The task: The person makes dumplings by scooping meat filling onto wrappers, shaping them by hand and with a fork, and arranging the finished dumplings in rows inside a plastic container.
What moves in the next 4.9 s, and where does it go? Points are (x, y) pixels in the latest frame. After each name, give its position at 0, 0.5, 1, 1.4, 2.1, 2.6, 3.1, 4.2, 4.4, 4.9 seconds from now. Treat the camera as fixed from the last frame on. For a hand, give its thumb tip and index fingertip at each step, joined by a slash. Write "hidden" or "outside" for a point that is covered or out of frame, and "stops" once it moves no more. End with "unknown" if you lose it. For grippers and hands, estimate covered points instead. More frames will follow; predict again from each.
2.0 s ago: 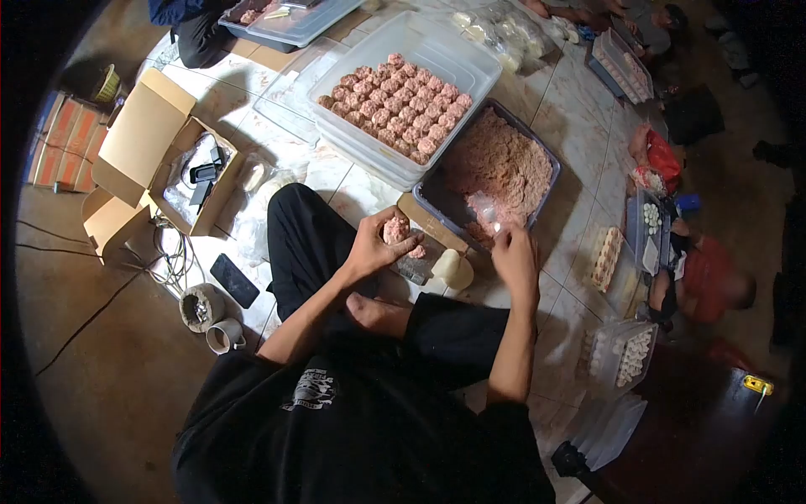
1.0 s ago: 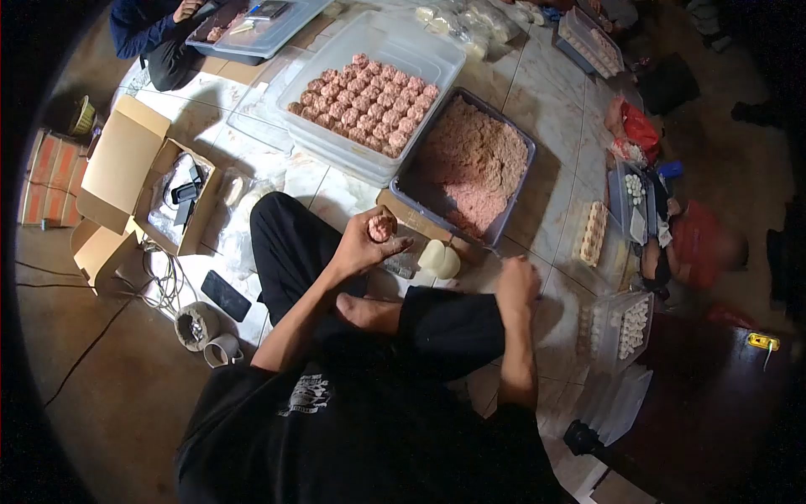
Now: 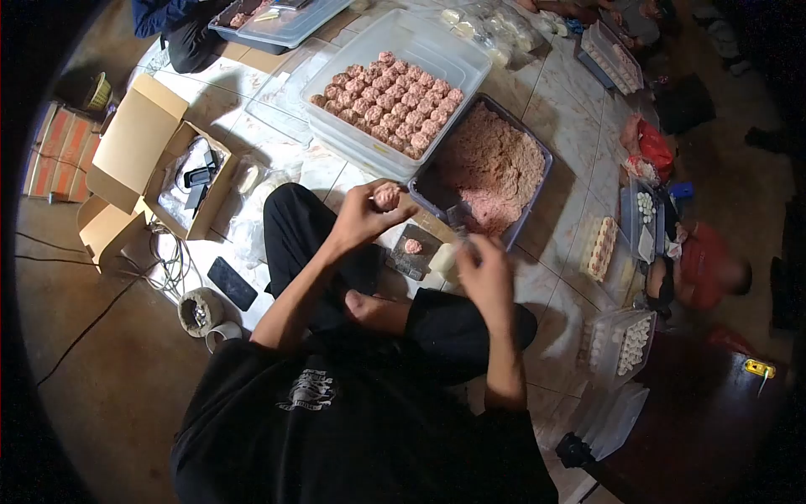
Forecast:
blue-handled metal fork: (460, 228) (461, 238) (449, 250) (436, 263) (447, 255) (446, 263) (496, 242) (516, 241) (465, 234) (496, 234)
pink meat dumpling: (387, 197) (366, 216) hidden hidden hidden hidden hidden hidden hidden hidden
pink meat dumpling: (412, 246) (461, 257) (452, 255) (414, 238) (421, 236) (431, 251) (410, 236) (426, 242) (415, 227) (383, 227)
left hand: (410, 204)/(389, 208) (394, 217)/(381, 223) (441, 277)/(441, 236) (425, 247)/(418, 231) (434, 250)/(421, 240) (430, 259)/(431, 241) (438, 259)/(424, 241) (444, 256)/(433, 241) (430, 234)/(407, 231) (413, 242)/(393, 238)
right hand: (460, 248)/(467, 243) (451, 259)/(461, 252) (447, 263)/(461, 248) (443, 269)/(451, 264) (456, 265)/(465, 259) (458, 276)/(469, 271) (513, 248)/(512, 245) (512, 265)/(512, 272) (486, 255)/(487, 256) (412, 248)/(421, 235)

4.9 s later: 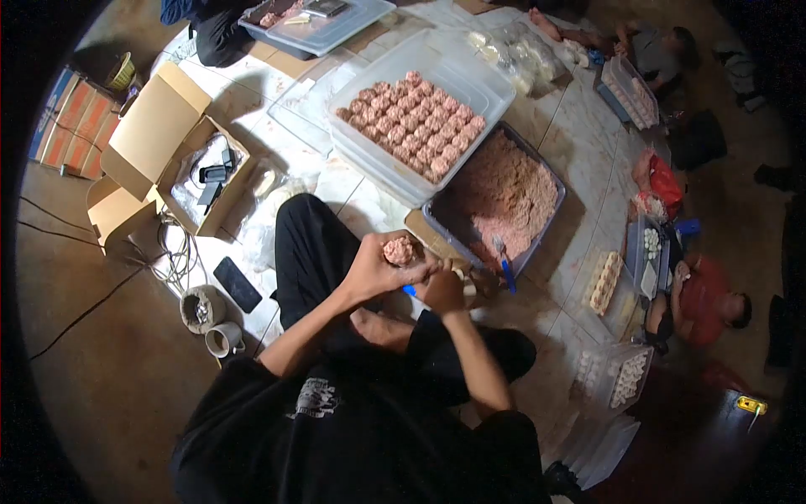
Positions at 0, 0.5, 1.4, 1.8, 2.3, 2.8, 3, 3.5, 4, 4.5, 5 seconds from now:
blue-handled metal fork: (504, 261) (504, 261) (504, 261) (504, 261) (504, 261) (504, 261) (504, 261) (504, 261) (504, 259) (486, 239) (478, 240)
pink meat dumpling: hidden (467, 139) (478, 122) stops
pink meat dumpling: (399, 251) (384, 253) (374, 179) (418, 60) (402, 65) stops
round dumpling wrapper with meat filling: hidden hidden hidden hidden hidden hidden hidden (469, 293) (461, 281) (439, 265) (382, 246)
left hand: (426, 268)/(408, 262) (411, 246)/(394, 245) (386, 187)/(373, 156) (323, 167)/(343, 165) (299, 177)/(316, 181) (334, 201)/(349, 208) (375, 224)/(387, 233) (438, 288)/(437, 285) (455, 290)/(457, 283) (443, 260)/(443, 259) (378, 227)/(388, 231)
right hand: (421, 270)/(431, 258) (453, 123)/(452, 104) (391, 175)/(370, 122) (409, 56)/(417, 62) (394, 40)/(400, 63) (666, 446)/(673, 427) outside outside (530, 270)/(536, 268) (501, 254)/(503, 246) (470, 224)/(474, 219)

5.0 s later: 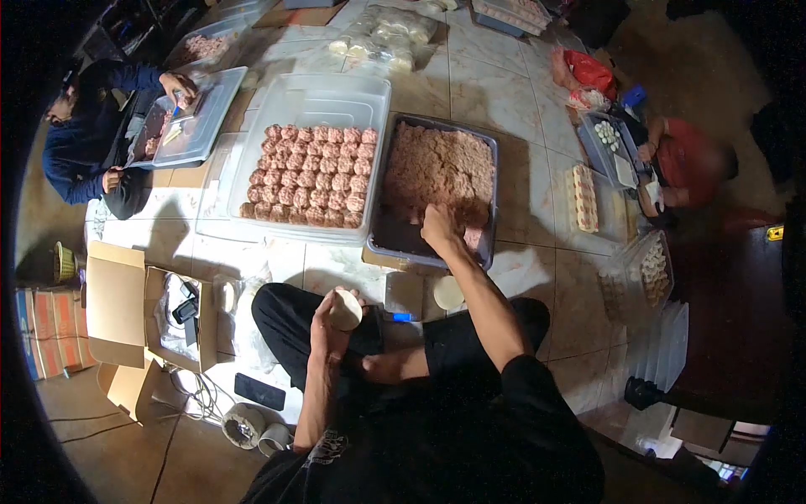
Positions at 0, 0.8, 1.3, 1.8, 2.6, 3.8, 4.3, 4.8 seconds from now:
blue-handled metal fork: (438, 237) (419, 253) (424, 280) (416, 287) (402, 297) (404, 321) (418, 296) (425, 298)
round dumpling wrapper with meat filling: (344, 310) (366, 284) (350, 296) (360, 301) (365, 297) (386, 342) (394, 338) (388, 316)
left hand: (332, 292)/(344, 289) (339, 269)/(366, 260) (369, 281)/(359, 290) (332, 293)/(355, 281) (325, 286)/(367, 278) (342, 282)/(392, 316) (350, 292)/(405, 298) (401, 320)/(384, 302)
right hand: (421, 229)/(422, 222) (424, 270)/(421, 258) (446, 306)/(444, 296) (410, 221)/(413, 212) (420, 324)/(418, 314) (412, 326)/(406, 321) (412, 312)/(420, 306) (434, 315)/(431, 307)

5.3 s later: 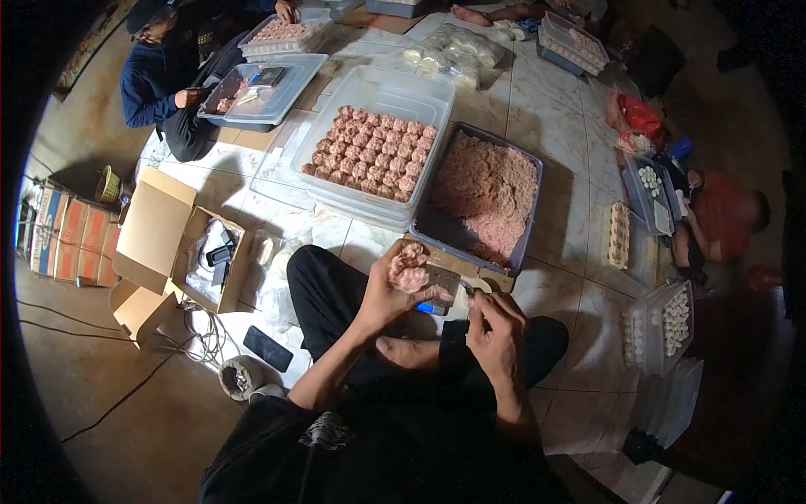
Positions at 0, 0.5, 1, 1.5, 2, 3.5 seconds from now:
blue-handled metal fork: (471, 291) (467, 296) (448, 314) (448, 299) (490, 263) (437, 303)
round dumpling wrapper with meat filling: (408, 268) (411, 272) (409, 277) (424, 288) (397, 282) (420, 287)
left hand: (440, 289)/(426, 264) (444, 300)/(425, 274) (440, 294)/(415, 275) (427, 297)/(428, 277) (428, 297)/(418, 286) (426, 297)/(423, 282)
right hand: (469, 305)/(471, 295) (469, 315)/(469, 302) (458, 320)/(457, 313) (459, 307)/(467, 314) (493, 279)/(493, 272) (452, 314)/(463, 322)

